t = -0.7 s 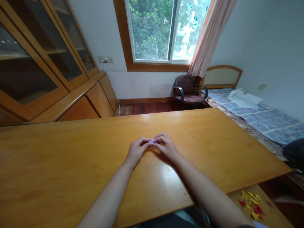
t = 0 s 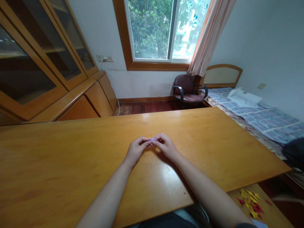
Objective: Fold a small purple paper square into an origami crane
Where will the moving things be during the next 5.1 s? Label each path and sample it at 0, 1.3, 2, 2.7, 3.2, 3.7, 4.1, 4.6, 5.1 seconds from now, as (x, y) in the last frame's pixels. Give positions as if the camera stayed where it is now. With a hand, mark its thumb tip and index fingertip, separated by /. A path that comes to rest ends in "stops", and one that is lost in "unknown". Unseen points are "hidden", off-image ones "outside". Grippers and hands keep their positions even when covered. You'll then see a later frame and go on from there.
left hand: (151, 142)/(151, 141) (150, 141)/(150, 136) (152, 143)/(150, 137) (152, 143)/(150, 142) (149, 140)/(149, 139) (149, 140)/(147, 140) (149, 140)/(148, 140) (147, 138)/(147, 137) (150, 141)/(150, 140)

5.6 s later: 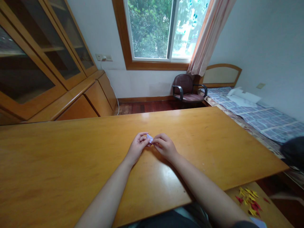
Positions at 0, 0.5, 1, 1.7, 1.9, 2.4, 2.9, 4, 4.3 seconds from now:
left hand: (150, 139)/(148, 134) (149, 139)/(148, 135) (152, 141)/(149, 135) (151, 142)/(150, 135) (151, 141)/(149, 134) (153, 143)/(152, 144) (151, 141)/(152, 144) (152, 142)/(150, 137) (152, 142)/(151, 137)
right hand: (154, 144)/(151, 145) (154, 144)/(151, 142) (153, 145)/(152, 143) (153, 144)/(153, 140) (154, 142)/(154, 138) (154, 142)/(155, 137) (153, 143)/(154, 139) (154, 143)/(152, 144) (154, 143)/(153, 143)

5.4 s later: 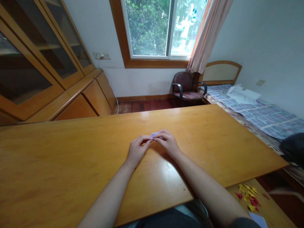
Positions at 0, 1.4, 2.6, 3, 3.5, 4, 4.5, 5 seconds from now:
right hand: (154, 138)/(153, 139) (155, 136)/(155, 135) (155, 138)/(155, 141) (156, 139)/(155, 141) (155, 138)/(154, 139) (154, 139)/(157, 133) stops

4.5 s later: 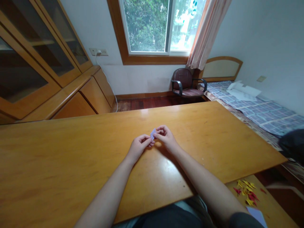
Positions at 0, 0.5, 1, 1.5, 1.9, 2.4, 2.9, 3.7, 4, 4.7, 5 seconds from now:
right hand: (154, 135)/(158, 131) (154, 135)/(157, 132) (155, 134)/(159, 132) (155, 134)/(159, 132) (154, 135)/(158, 132) (152, 137)/(155, 131) (153, 136)/(155, 132) (154, 136)/(156, 126) (154, 134)/(156, 126) (154, 133)/(154, 130) (151, 136)/(152, 137)

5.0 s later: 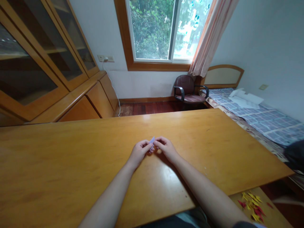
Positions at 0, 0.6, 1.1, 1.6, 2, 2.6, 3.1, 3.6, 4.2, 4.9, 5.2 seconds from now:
left hand: (154, 145)/(152, 148) (153, 143)/(152, 146) (152, 142)/(151, 145) (153, 144)/(151, 144) (152, 143)/(151, 145) (151, 142)/(150, 144) (148, 141)/(150, 145) (152, 143)/(151, 144) stops

